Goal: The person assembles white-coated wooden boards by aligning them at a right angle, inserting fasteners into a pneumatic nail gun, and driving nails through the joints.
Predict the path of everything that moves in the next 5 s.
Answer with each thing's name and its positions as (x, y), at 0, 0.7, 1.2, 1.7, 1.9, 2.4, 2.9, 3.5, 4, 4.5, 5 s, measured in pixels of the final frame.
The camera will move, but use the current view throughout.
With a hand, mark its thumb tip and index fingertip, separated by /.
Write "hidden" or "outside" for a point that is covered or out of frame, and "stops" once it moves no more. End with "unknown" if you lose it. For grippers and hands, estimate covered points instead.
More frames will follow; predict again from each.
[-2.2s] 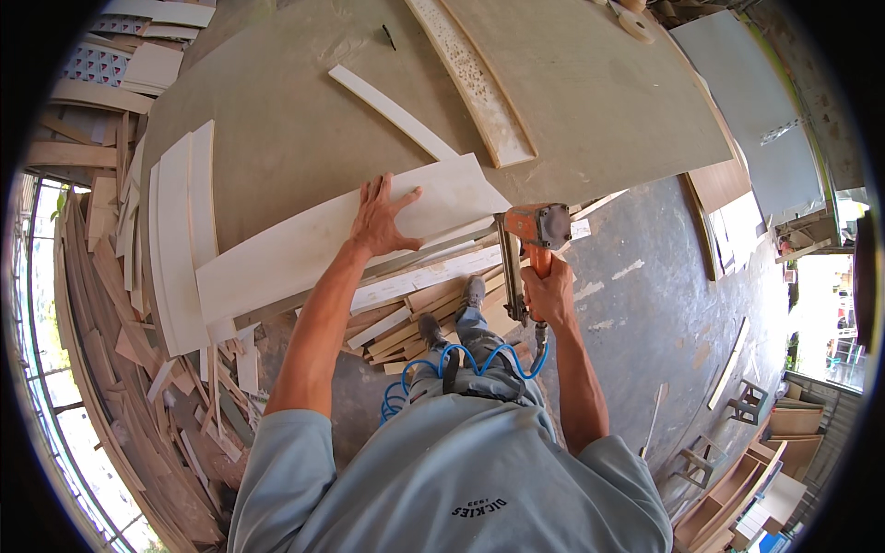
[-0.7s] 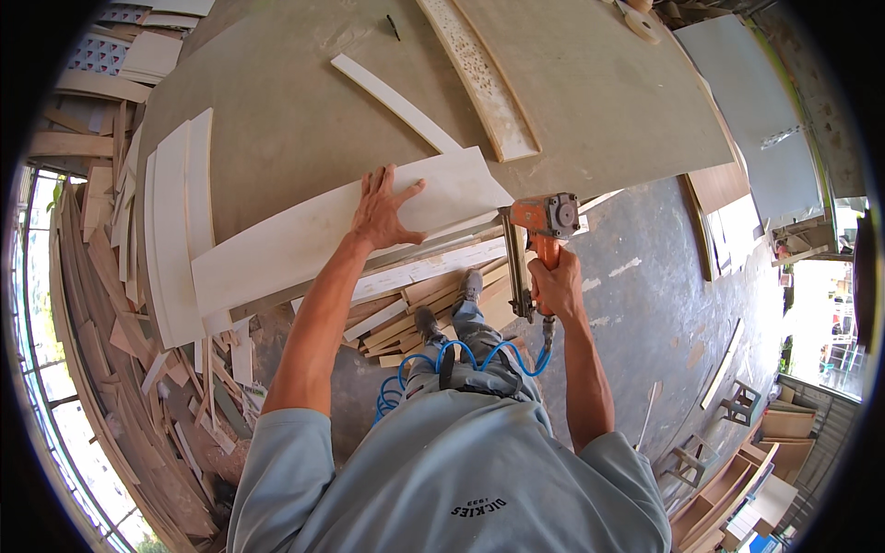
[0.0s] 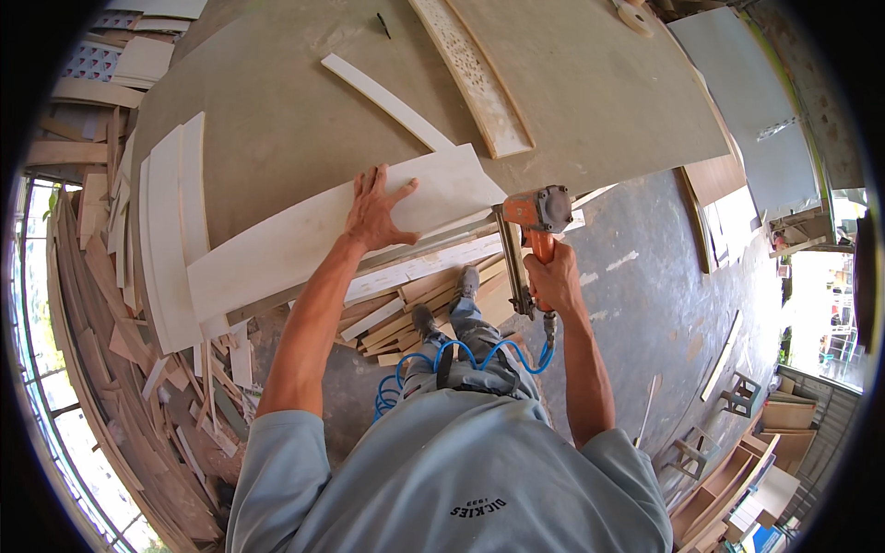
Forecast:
orange pneumatic nail gun: (534, 223) (533, 221) (552, 225) (586, 260) (582, 251) (545, 239) (520, 265) (519, 260) (510, 242) stops
right hand: (531, 258)/(527, 243) (531, 256)/(528, 244) (546, 257)/(545, 262) (572, 276)/(573, 282) (567, 271)/(568, 277) (534, 271)/(536, 273) (505, 299)/(507, 298) (507, 292)/(508, 275) (501, 275)/(501, 266) stops

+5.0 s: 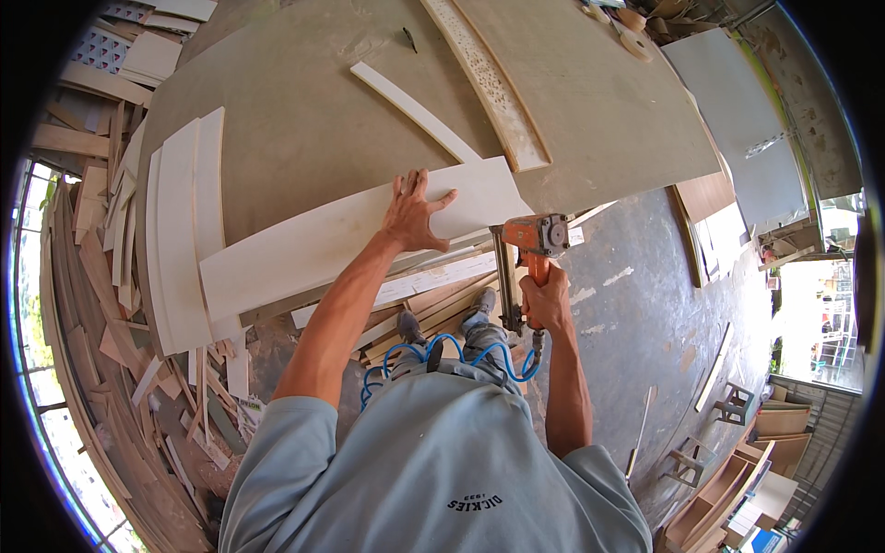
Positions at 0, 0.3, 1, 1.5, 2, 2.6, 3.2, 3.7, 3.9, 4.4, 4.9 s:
orange pneumatic nail gun: (531, 246) (531, 246) (530, 244) (531, 245) (536, 250) (507, 256) (496, 254) stops
left hand: (439, 245)/(454, 195) (439, 245)/(454, 195) (438, 245)/(453, 195) (440, 246)/(455, 195) (438, 244)/(451, 187) (417, 250)/(433, 186) (418, 249)/(435, 189) (418, 249)/(435, 189) (420, 249)/(437, 189) (420, 252)/(444, 197) unknown

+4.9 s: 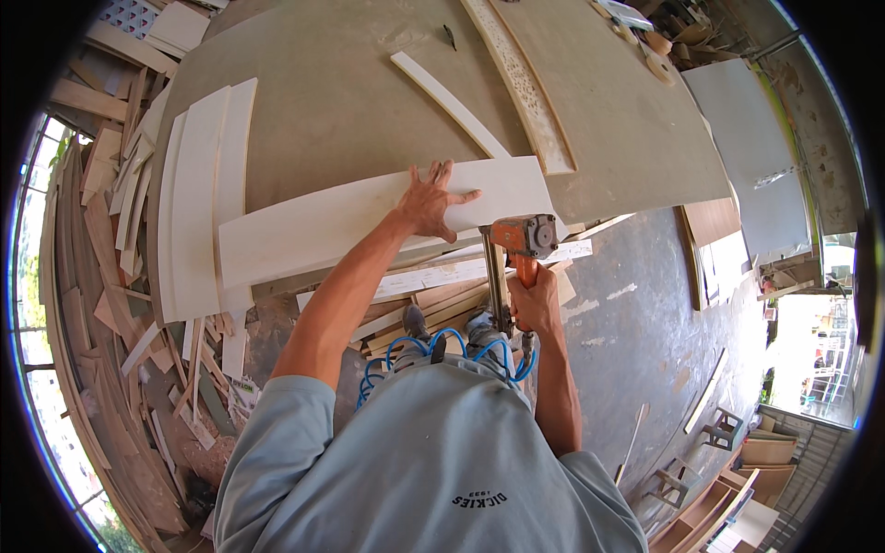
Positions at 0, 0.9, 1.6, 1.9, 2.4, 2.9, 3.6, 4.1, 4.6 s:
orange pneumatic nail gun: (520, 249) (517, 253) (517, 256) (518, 251) (584, 297) (582, 278) (578, 307) (523, 303) (493, 294)
right hand: (513, 279)/(512, 267) (506, 280)/(505, 271) (504, 283)/(503, 273) (506, 280)/(504, 274) (561, 315)/(563, 309) (564, 299)/(563, 300) (555, 322)/(560, 304) (495, 324)/(499, 309) (471, 322)/(475, 301)

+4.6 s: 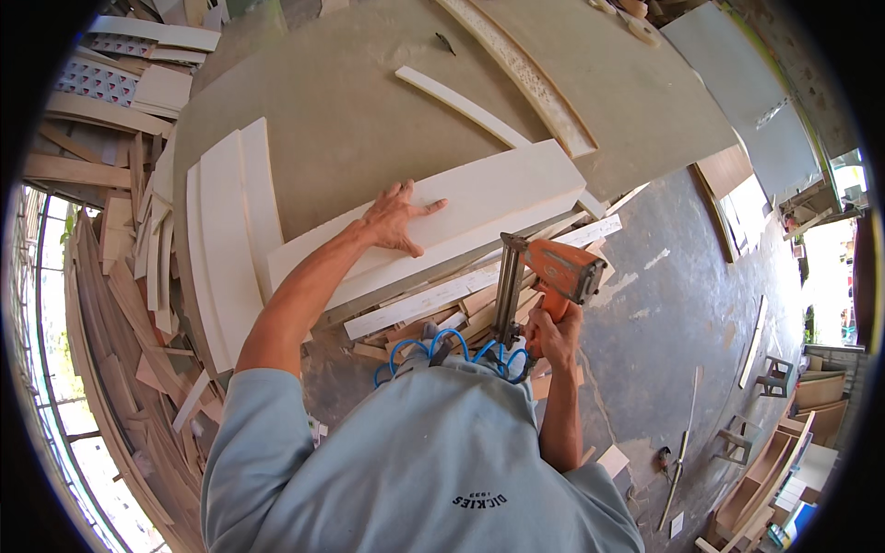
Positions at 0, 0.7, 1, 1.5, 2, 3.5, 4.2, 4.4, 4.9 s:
orange pneumatic nail gun: (552, 278) (566, 252) (531, 217) (525, 228) (501, 211) (543, 258) (539, 243) stops
left hand: (413, 256)/(445, 205) (434, 269)/(446, 207) (436, 265)/(442, 203) (393, 240)/(374, 219) (291, 278)/(296, 275) (299, 315)/(293, 303) stops
right hand: (536, 309)/(535, 288) (549, 277)/(550, 277) (521, 244)/(528, 252) (518, 256)/(522, 262) (498, 239)/(498, 242) (535, 287)/(538, 282) (534, 275)/(533, 263) stops

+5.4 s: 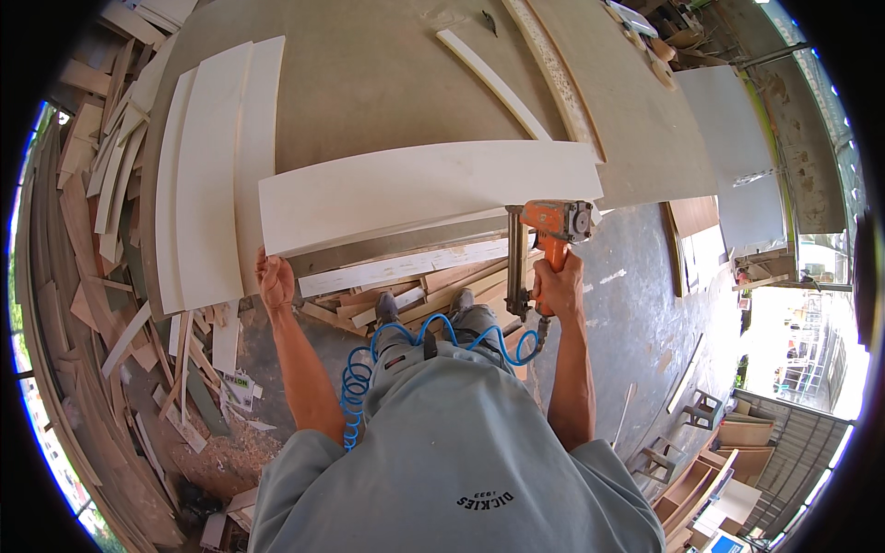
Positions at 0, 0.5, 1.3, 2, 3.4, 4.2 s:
orange pneumatic nail gun: (550, 232) (552, 231) (548, 233) (529, 236) (519, 233) (517, 232)
right hand: (538, 261)/(537, 258) (541, 260)/(538, 251) (536, 259)/(536, 254) (518, 268)/(518, 268) (509, 266)/(508, 256) (510, 265)/(511, 255)

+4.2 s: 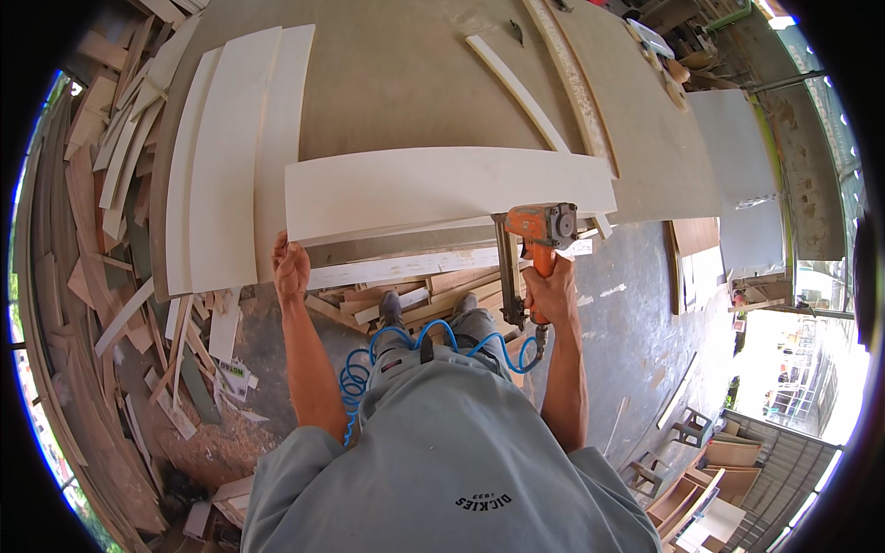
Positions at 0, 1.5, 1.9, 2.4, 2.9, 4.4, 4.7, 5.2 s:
orange pneumatic nail gun: (536, 238) (564, 279) (566, 284) (529, 298) (497, 307) (495, 254) stops
left hand: (293, 245)/(289, 231) (283, 217)/(270, 197) (281, 215)/(275, 182) (293, 216)/(297, 167) (310, 226)/(308, 171) (312, 235)/(310, 151) stops
right hand: (527, 270)/(529, 260) (548, 304)/(548, 291) (551, 307)/(550, 297) (506, 316)/(507, 306) (471, 326)/(475, 315) (476, 283)/(476, 275) stops

